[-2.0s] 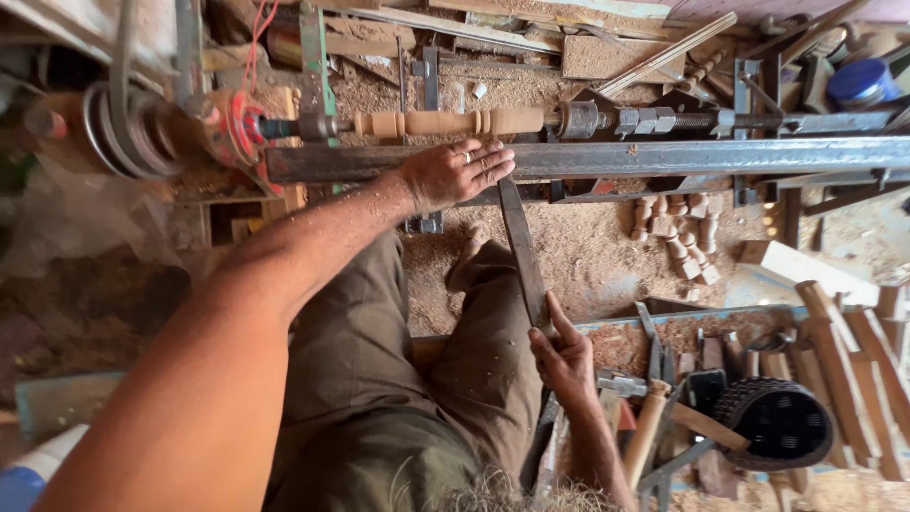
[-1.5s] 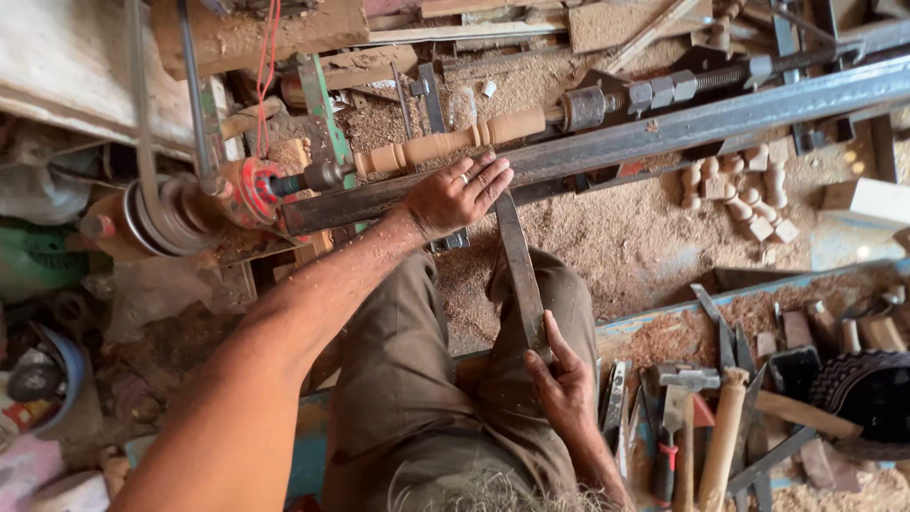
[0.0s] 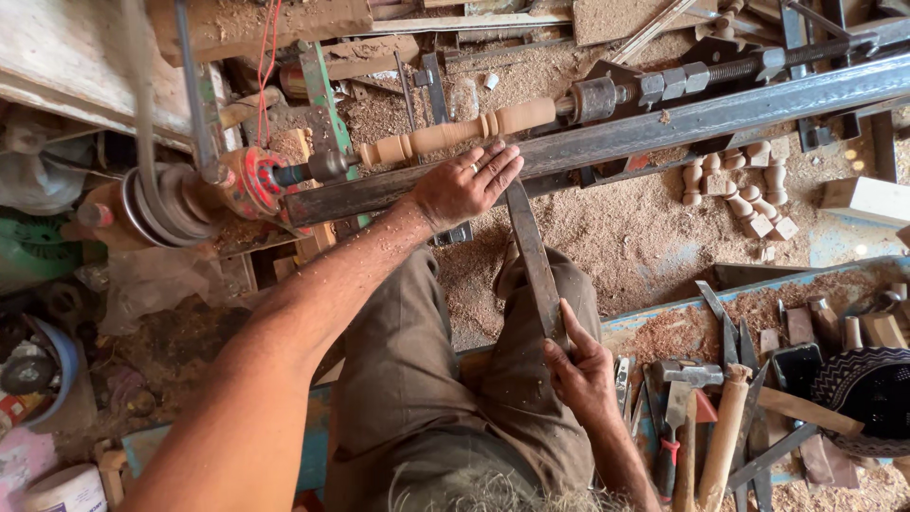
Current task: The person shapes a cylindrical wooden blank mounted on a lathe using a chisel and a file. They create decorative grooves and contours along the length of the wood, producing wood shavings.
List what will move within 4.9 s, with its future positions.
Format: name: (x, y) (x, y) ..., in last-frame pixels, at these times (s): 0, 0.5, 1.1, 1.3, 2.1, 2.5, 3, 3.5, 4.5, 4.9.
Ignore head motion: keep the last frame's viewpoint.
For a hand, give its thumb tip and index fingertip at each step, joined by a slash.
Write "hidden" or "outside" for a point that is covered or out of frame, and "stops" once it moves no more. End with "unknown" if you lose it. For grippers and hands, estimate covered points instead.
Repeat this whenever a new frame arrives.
long flat steel chisel: (535, 256) (526, 259) (506, 260) (508, 259) (537, 255) (545, 259) (564, 247) (573, 241) stops
left hand: (496, 171)/(517, 159) (494, 175)/(512, 163) (493, 175)/(509, 159) (492, 175)/(509, 159) (494, 175)/(509, 158) (498, 173)/(533, 167) (505, 167)/(537, 159) (508, 166)/(537, 156) (518, 168)/(546, 163) (512, 165)/(550, 157)
right hand: (546, 346)/(562, 304) (533, 351)/(554, 309) (502, 352)/(525, 312) (507, 353)/(530, 313) (561, 345)/(574, 299) (554, 353)/(572, 311) (593, 338)/(605, 294) (610, 328)/(619, 284) (610, 338)/(622, 296) (608, 337)/(620, 295)

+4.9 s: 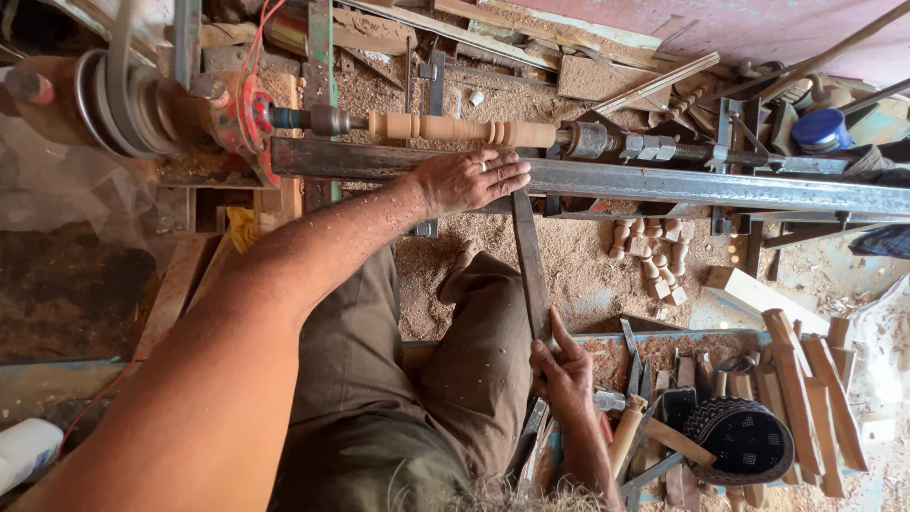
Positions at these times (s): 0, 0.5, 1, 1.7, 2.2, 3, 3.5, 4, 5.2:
long flat steel chisel: (529, 259) (506, 263) (535, 263) (492, 269) (537, 262) (478, 261) (516, 251) (530, 249) (518, 242)
left hand: (489, 171)/(524, 173) (494, 167)/(529, 170) (497, 169)/(532, 171) (479, 171)/(526, 178) (499, 172)/(545, 184) (481, 165)/(526, 168) (483, 167)/(521, 165) (482, 163)/(521, 165) (477, 159)/(517, 154)
right hand: (536, 346)/(552, 311) (485, 348)/(511, 316) (545, 348)/(559, 312) (462, 346)/(492, 315) (551, 342)/(556, 308) (449, 335)/(479, 304) (524, 337)/(534, 297) (552, 325)/(553, 289) (537, 329)/(546, 294)

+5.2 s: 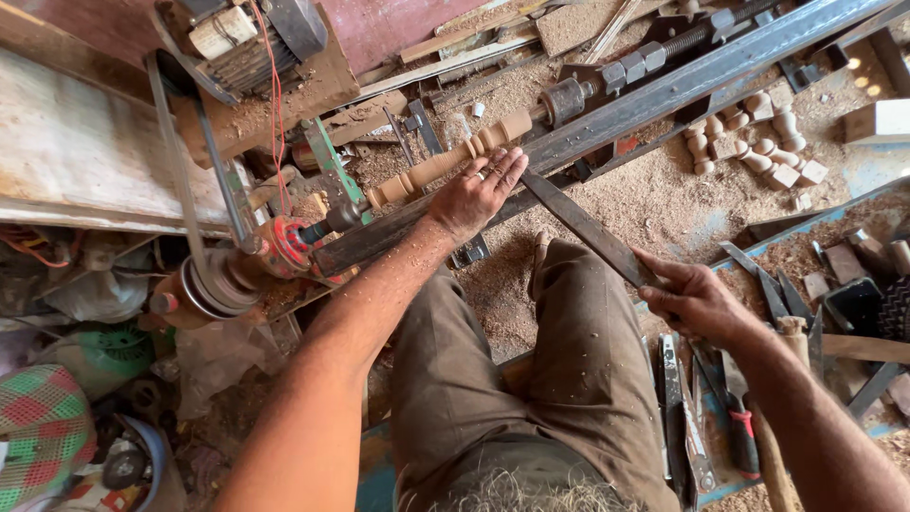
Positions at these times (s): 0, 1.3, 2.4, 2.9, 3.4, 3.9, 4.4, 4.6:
long flat steel chisel: (577, 222) (578, 248) (596, 235) (582, 238) (629, 211) (603, 226) (590, 233) (613, 222)
left hand: (500, 172)/(531, 148) (533, 170)/(577, 147) (538, 158)/(585, 136) (526, 158)/(578, 134) (562, 170)/(581, 129) (535, 154)/(583, 131) (536, 153)/(581, 135) (531, 148)/(577, 132)
right hand: (641, 293)/(635, 255) (587, 338)/(605, 295) (627, 323)/(637, 281) (594, 331)/(613, 285) (701, 279)/(689, 236) (641, 319)/(648, 273) (610, 324)/(621, 280) (666, 303)/(662, 263)

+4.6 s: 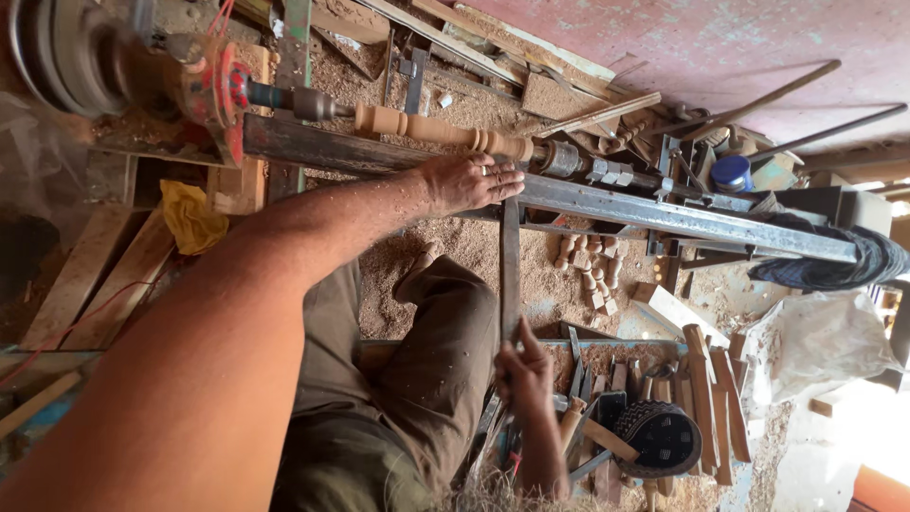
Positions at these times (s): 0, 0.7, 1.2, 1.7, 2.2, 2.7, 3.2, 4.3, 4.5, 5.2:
long flat steel chisel: (509, 263) (484, 265) (458, 256) (507, 258) (475, 258) (486, 251) (493, 247) (507, 243) (494, 243) (454, 266)
left hand: (490, 164)/(531, 178) (484, 170)/(523, 178) (476, 180)/(519, 188) (468, 159)/(515, 177) (473, 168)/(513, 176) (472, 163)/(512, 169) (470, 163)/(509, 166) (475, 165)/(506, 161) (471, 163)/(503, 161) (475, 174)/(513, 184)
right hand: (505, 345)/(518, 314) (459, 342)/(481, 312) (410, 327)/(445, 300) (515, 332)/(519, 307) (453, 334)/(475, 307) (482, 334)/(491, 309) (492, 331)/(504, 304) (523, 313)/(525, 285) (505, 325)/(508, 299) (422, 333)/(450, 308)

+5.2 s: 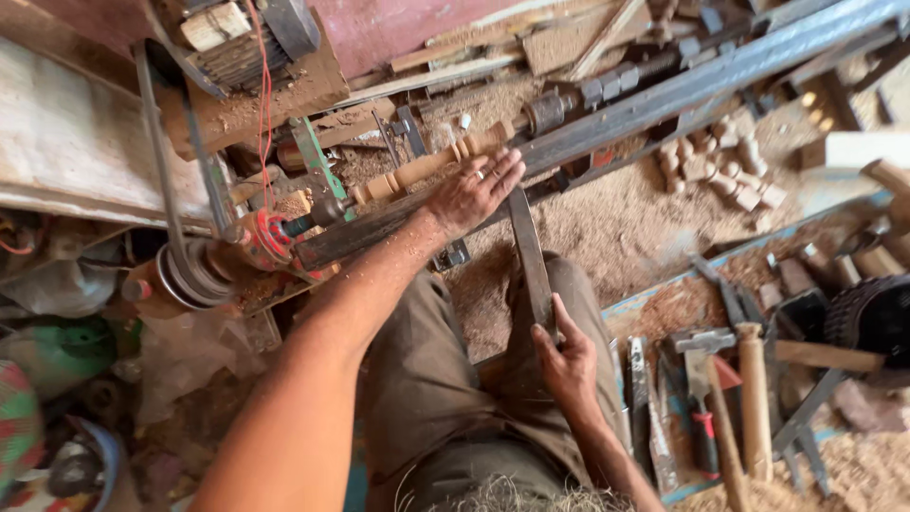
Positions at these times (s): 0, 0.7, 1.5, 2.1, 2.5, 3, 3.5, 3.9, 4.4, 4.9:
long flat steel chisel: (529, 256) (579, 228) (548, 232) (578, 229) (556, 233) (591, 225) (560, 233) (559, 231) (583, 224) (571, 228)
left hand: (500, 169)/(533, 155) (512, 159)/(549, 146) (515, 158)/(550, 142) (517, 156)/(555, 143) (520, 156)/(555, 143) (515, 157)/(556, 142) (518, 156)/(556, 140) (516, 151)/(556, 137) stops
right hand: (536, 328)/(552, 293) (620, 301)/(625, 265) (546, 319)/(565, 283) (604, 308)/(612, 273) (560, 318)/(579, 282) (629, 301)/(634, 264) (566, 317)/(583, 281) (566, 318)/(584, 282) (618, 302)/(624, 265) (592, 311)/(600, 277)

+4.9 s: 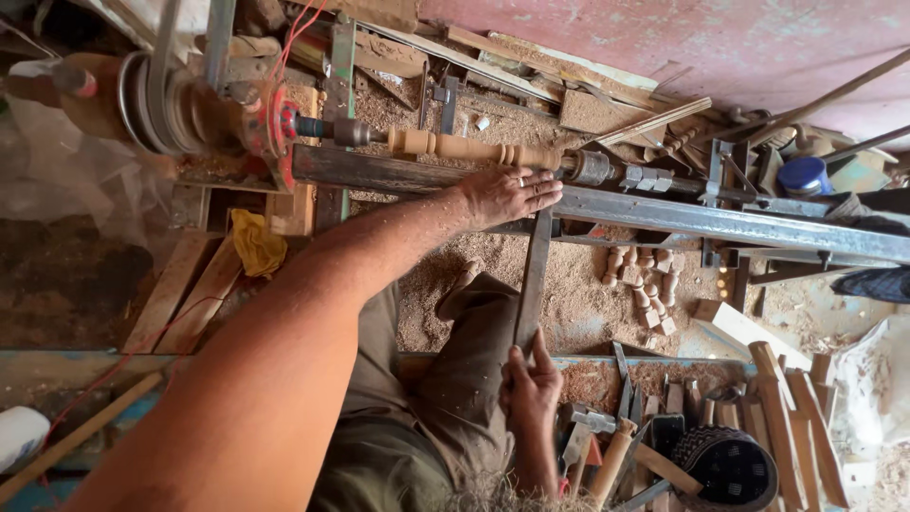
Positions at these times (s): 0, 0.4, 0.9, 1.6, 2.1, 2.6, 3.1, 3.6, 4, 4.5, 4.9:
long flat steel chisel: (535, 273) (555, 276) (524, 274) (564, 276) (526, 275) (557, 275) (552, 273) (528, 268) (543, 263) (490, 277) (534, 433)
left hand: (522, 177)/(566, 186) (518, 183)/(563, 189) (512, 182)/(562, 194) (513, 181)/(563, 191) (505, 183)/(559, 193) (518, 191)/(556, 199) (510, 195)/(547, 194) (499, 184)/(543, 188) (507, 178)/(549, 183) (502, 190)/(554, 190) (392, 357)/(403, 316)
right hand: (513, 353)/(532, 326) (556, 358)/(567, 328) (493, 349)/(519, 325) (576, 354)/(586, 324) (502, 354)/(528, 330) (565, 354)/(573, 326) (560, 351)/(569, 322) (527, 352)/(538, 326) (553, 344)/(560, 312) (462, 336)/(490, 311) (494, 486)/(513, 481)

